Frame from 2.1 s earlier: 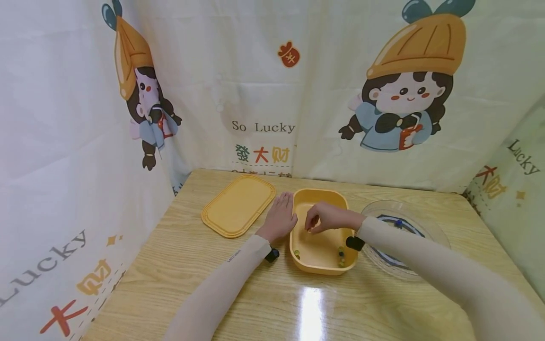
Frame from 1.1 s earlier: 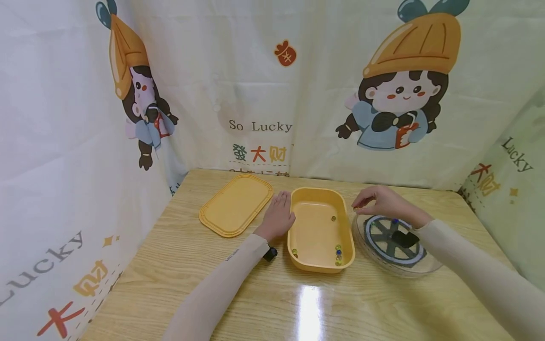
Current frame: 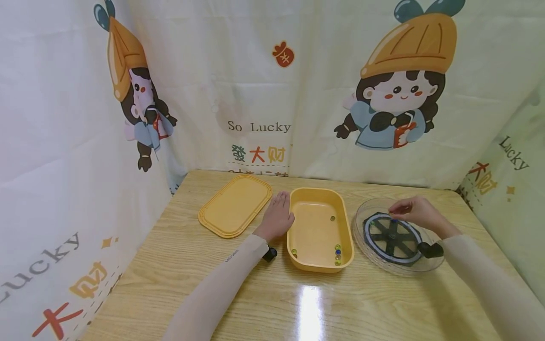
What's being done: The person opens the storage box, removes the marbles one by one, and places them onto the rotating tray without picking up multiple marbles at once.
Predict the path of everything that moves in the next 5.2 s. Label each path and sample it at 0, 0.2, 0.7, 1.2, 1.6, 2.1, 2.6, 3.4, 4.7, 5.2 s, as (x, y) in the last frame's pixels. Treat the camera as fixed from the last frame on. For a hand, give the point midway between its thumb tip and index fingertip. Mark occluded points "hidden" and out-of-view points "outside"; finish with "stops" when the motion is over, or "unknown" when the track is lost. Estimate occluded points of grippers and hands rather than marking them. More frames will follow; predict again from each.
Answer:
dark green glass marble: (390, 214) (390, 219) (391, 228) stops
right hand: (394, 217) (394, 221) (392, 230) (394, 235) (394, 236) (396, 236) (396, 234) (391, 213) (309, 230) (300, 238)

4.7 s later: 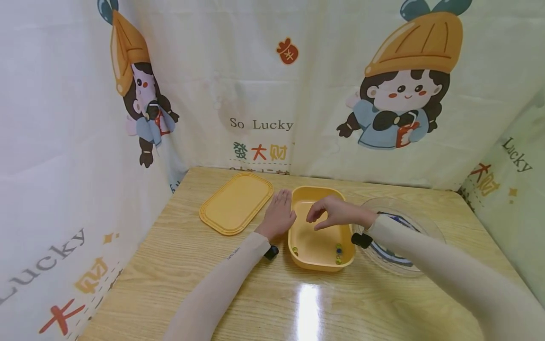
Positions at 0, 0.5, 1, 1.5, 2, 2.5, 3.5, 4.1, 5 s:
yellow-green glass marble: (295, 249) (295, 249) (295, 249) (295, 249) (296, 249) (296, 249) (300, 246) (310, 234) (358, 220)
right hand: (311, 229) (301, 237) (296, 245) (296, 250) (296, 254) (296, 256) (302, 250) (311, 237) (360, 224)

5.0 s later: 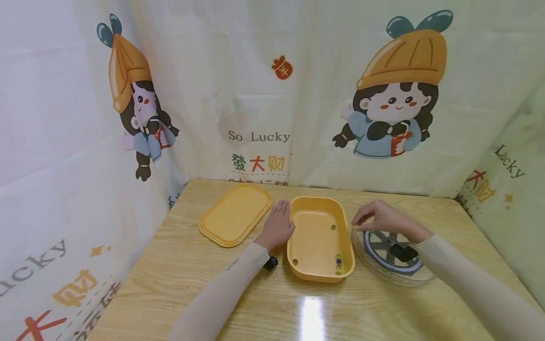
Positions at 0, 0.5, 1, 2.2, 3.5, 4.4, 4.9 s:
yellow-green glass marble: (354, 227) (371, 234) (375, 244) (375, 248) stops
right hand: (356, 231) (375, 237) (378, 248) (378, 254) (356, 226) (310, 247) (300, 255)

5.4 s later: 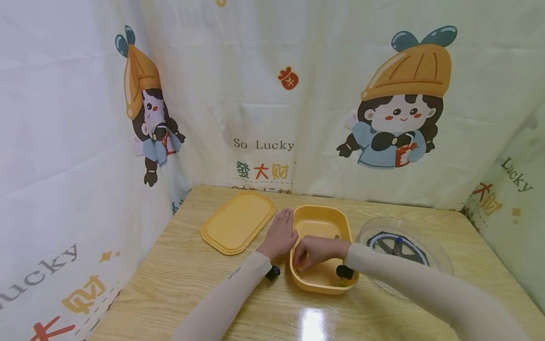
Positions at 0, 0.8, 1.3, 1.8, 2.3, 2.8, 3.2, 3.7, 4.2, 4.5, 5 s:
brownish glass marble: (298, 271) (300, 272) (299, 272) (300, 269) (306, 256) (325, 242) (351, 228) (376, 226) (382, 231) stops
right hand: (299, 274) (299, 279) (299, 280) (301, 274) (307, 260) (324, 246) (352, 232) (378, 229) (383, 234) (385, 236) (386, 238)

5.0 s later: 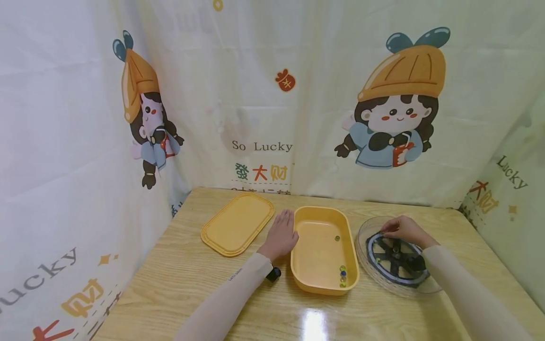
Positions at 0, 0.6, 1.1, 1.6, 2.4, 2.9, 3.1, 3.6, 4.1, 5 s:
right hand: (385, 237) (385, 237) (393, 226) (413, 225) (451, 249) (450, 256) stops

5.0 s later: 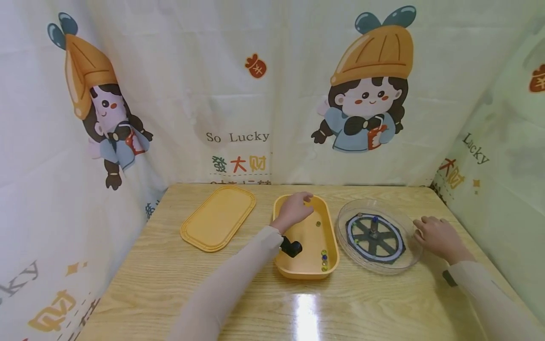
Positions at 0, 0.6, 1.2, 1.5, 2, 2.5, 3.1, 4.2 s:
olive green glass marble: (318, 224) (318, 224) (318, 224) (317, 225) (317, 225) (318, 224) (329, 204) (383, 221)
left hand: (314, 203) (320, 217) (321, 225) (321, 226) (320, 227) (320, 225) (331, 207) (385, 221)

